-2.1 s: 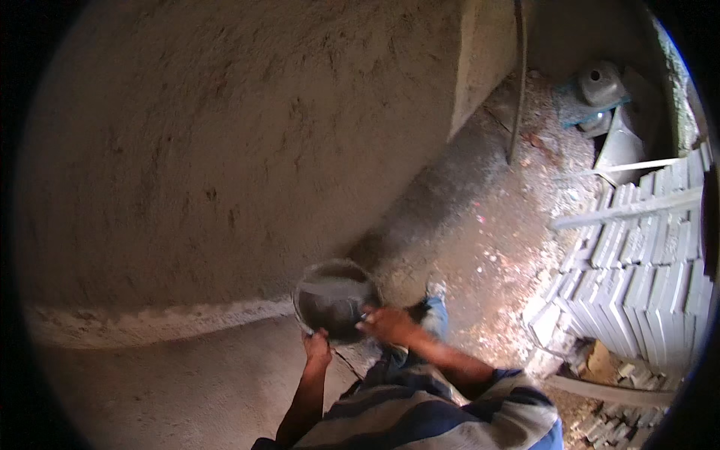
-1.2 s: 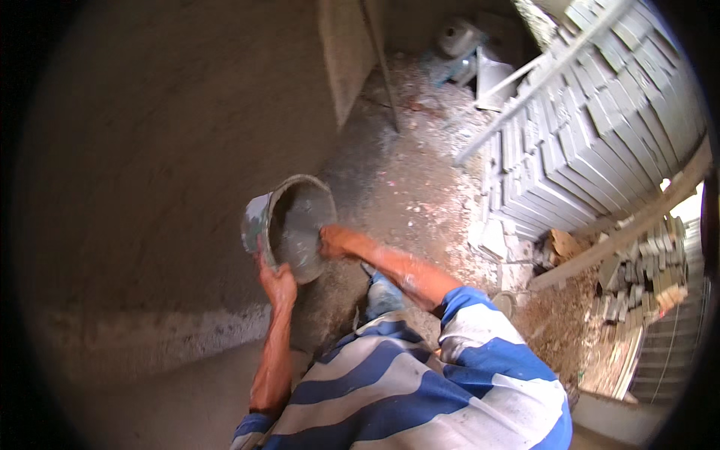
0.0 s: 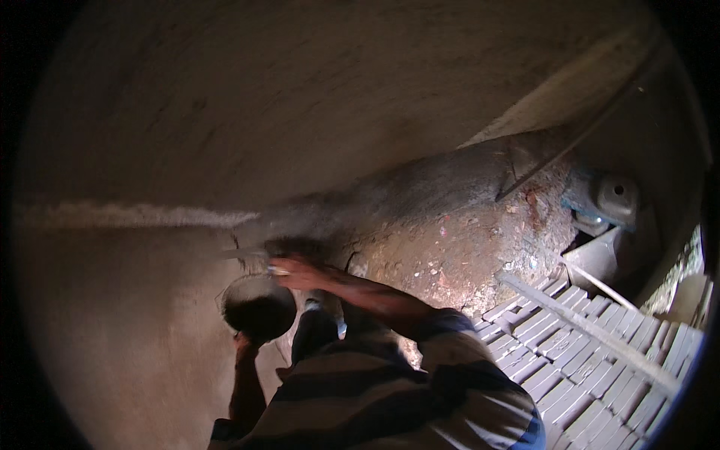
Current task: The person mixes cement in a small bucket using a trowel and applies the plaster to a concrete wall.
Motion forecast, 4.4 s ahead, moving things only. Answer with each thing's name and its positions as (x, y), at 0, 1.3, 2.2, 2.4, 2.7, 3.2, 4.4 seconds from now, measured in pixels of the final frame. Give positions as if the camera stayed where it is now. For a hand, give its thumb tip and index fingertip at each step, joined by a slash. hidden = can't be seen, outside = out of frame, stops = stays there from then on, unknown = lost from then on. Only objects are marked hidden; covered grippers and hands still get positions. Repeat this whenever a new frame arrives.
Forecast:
cement-coated grey bucket: (259, 308) (317, 316) (306, 341) (317, 344) (316, 345) (309, 286) (302, 280)
wooden-handled trowel: (254, 260) (328, 206) (283, 232) (298, 271) (322, 267) (354, 199) (299, 214)
left hand: (260, 350)/(249, 337) (332, 335)/(327, 335) (327, 355)/(325, 355) (337, 358)/(332, 360) (336, 359)/(333, 359) (312, 303)/(308, 305) (292, 274)/(285, 283)
right hand: (272, 290)/(261, 273) (343, 212)/(342, 207) (293, 236)/(292, 230) (308, 260)/(305, 256) (335, 257)/(333, 253) (364, 198)/(370, 198) (297, 216)/(303, 213)

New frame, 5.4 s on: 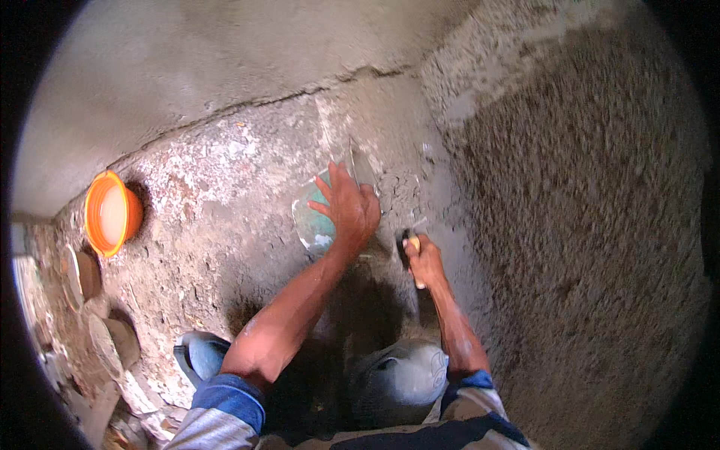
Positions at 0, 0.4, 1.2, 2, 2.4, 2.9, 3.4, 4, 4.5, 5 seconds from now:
cement-coated grey bucket: (335, 217) (331, 206) (325, 194) (329, 199) (296, 227) (312, 219) (316, 220) (297, 225) (277, 236) (277, 236)
wooden-handled trowel: (412, 242) (452, 270) (440, 203) (404, 160) (361, 163) (432, 160) (427, 238) (408, 164) (296, 241) (302, 239)
orange water bucket: (112, 214) (112, 214) (112, 214) (112, 214) (112, 214) (112, 214) (112, 214) (112, 214) (112, 214) (104, 244)
left hand: (364, 192)/(338, 167) (356, 178)/(328, 160) (334, 148)/(319, 145) (316, 171)/(307, 156) (239, 237)/(236, 224) (256, 221)/(250, 211) (256, 216)/(252, 203) (258, 228)/(252, 223) (142, 207)/(134, 218) (109, 270)/(112, 265)
right hand: (405, 246)/(411, 248) (457, 279)/(460, 293) (442, 229)/(449, 232) (417, 169)/(406, 177) (363, 174)/(365, 179) (431, 181)/(439, 185) (433, 253)/(436, 257) (435, 207)/(438, 192) (312, 249)/(315, 233) (460, 314)/(461, 308)

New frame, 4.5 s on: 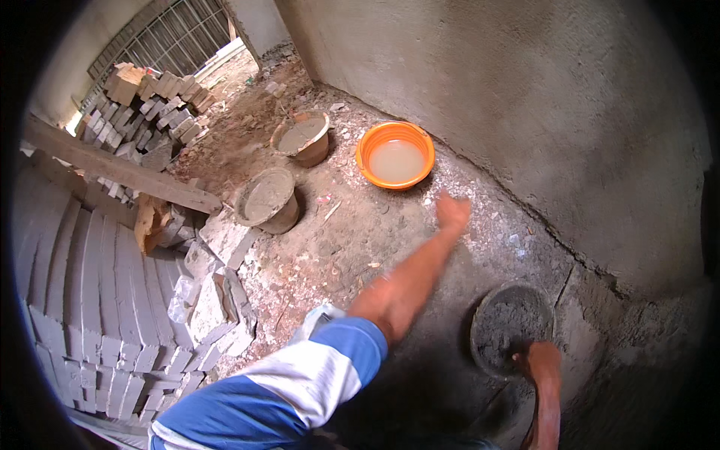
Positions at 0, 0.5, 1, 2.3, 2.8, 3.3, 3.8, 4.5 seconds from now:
wooden-handled trowel: (518, 343) (521, 346) (521, 346) (521, 346) (536, 346) (550, 345) (565, 344) (544, 346)
orange water bucket: (395, 156) (367, 151) (380, 170) (513, 244) (491, 240) (418, 232) (398, 225) (407, 223)
left hand: (463, 198)/(444, 190) (352, 167)/(355, 168) (352, 181)/(356, 181) (480, 228)/(492, 216) (449, 231)/(459, 219) (387, 241)/(394, 226) (371, 248)/(359, 232) (491, 328)/(501, 308)
right hand: (521, 358)/(529, 351) outside outside outside (567, 320)/(558, 310) (499, 286)/(500, 290) (575, 371)/(580, 369) (559, 360)/(563, 359)

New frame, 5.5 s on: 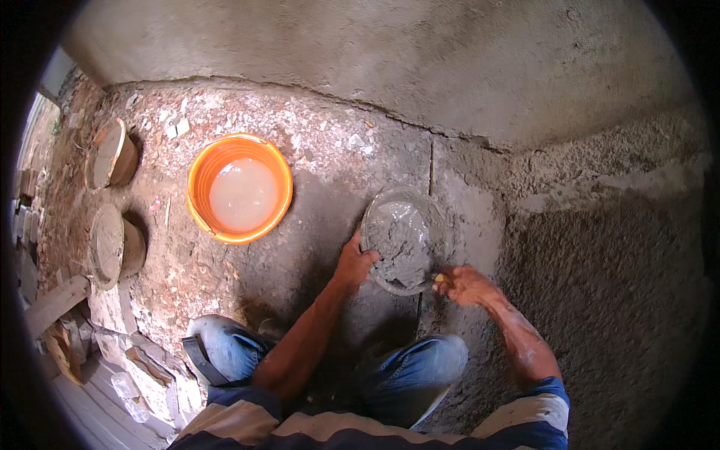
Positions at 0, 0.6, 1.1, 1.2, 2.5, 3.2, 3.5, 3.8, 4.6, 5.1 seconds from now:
cement-coated grey bucket: (404, 241) (404, 239) (398, 237) (406, 239) (404, 238) (400, 238) (406, 239) (403, 239) (393, 238) (389, 238)
wooden-handled trowel: (425, 276) (458, 232) (427, 234) (428, 225) (412, 240) (407, 267) (435, 236) (418, 263) (413, 251) (411, 253)
left hand: (376, 256)/(373, 231) (376, 249)/(371, 226) (369, 246)/(369, 222) (377, 247)/(379, 224) (376, 245)/(376, 224) (377, 248)/(373, 227) (376, 248)/(372, 229) (373, 248)/(370, 228) (367, 239)/(367, 231) (363, 227)/(363, 231)
right hand: (440, 283)/(443, 279) (468, 256)/(467, 253) (439, 254)/(443, 255) (440, 241)/(440, 236) (432, 249)/(435, 250) (417, 272)/(426, 276) (446, 260)/(452, 258) (431, 271)/(439, 268) (428, 259)/(427, 260) (429, 266)/(430, 262)

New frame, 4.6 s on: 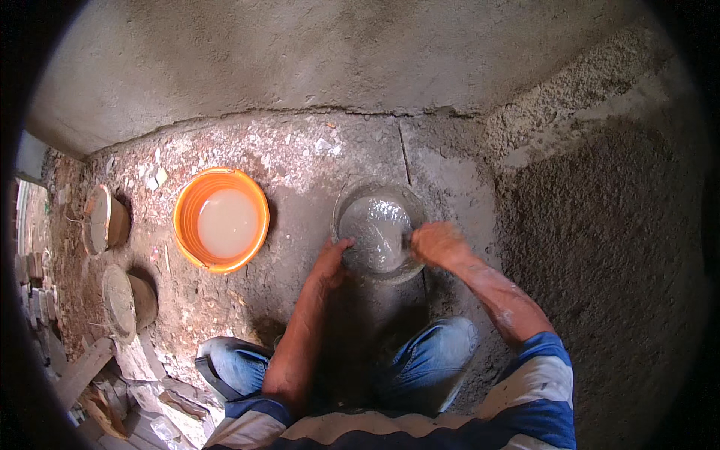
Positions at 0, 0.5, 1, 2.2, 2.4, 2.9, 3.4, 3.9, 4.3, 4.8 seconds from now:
cement-coated grey bucket: (380, 232) (378, 232) (381, 232) (366, 294) (409, 388) outside outside hidden hidden hidden
wooden-handled trowel: (399, 241) (395, 243) (421, 240) (521, 387) (625, 371) hidden hidden hidden hidden hidden
left hand: (352, 239)/(353, 231) (347, 228)/(351, 231) (343, 247)/(349, 243) (317, 348)/(316, 328) outside/(313, 426) outside outside unknown
right hand: (418, 245)/(418, 246) (420, 252)/(421, 247) (447, 262)/(450, 249) (507, 417)/(507, 418) (620, 418)/(617, 407) unknown

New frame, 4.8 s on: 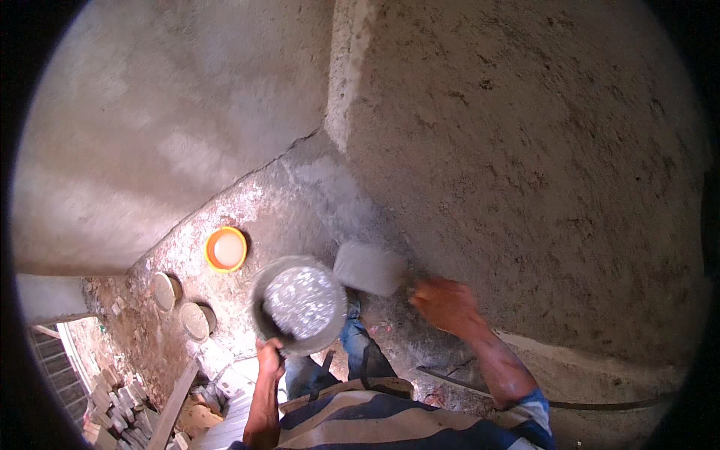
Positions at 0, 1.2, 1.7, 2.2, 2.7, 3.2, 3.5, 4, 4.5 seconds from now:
cement-coated grey bucket: (298, 305) (218, 307) (286, 256) (220, 276) (223, 266) (239, 274) (201, 303) (242, 316) (287, 330)
wooden-handled trowel: (380, 273) (477, 108) (305, 265) (213, 275) (352, 123) (245, 290) (200, 312) (355, 191) (301, 347)
left hand: (275, 344)/(272, 337) (210, 345)/(206, 337) (256, 295)/(254, 277) (196, 314)/(189, 298) (202, 303)/(199, 291) (211, 307)/(208, 287) (181, 343)/(177, 329) (222, 358)/(218, 349) (259, 367)/(254, 347)
right hand: (419, 294)/(426, 289) (467, 161)/(470, 168) (320, 272)/(323, 263) (245, 294)/(251, 289) (383, 172)/(403, 165) (269, 316)/(277, 307) (241, 337)/(247, 332) (417, 244)/(428, 229) (325, 372)/(332, 357)

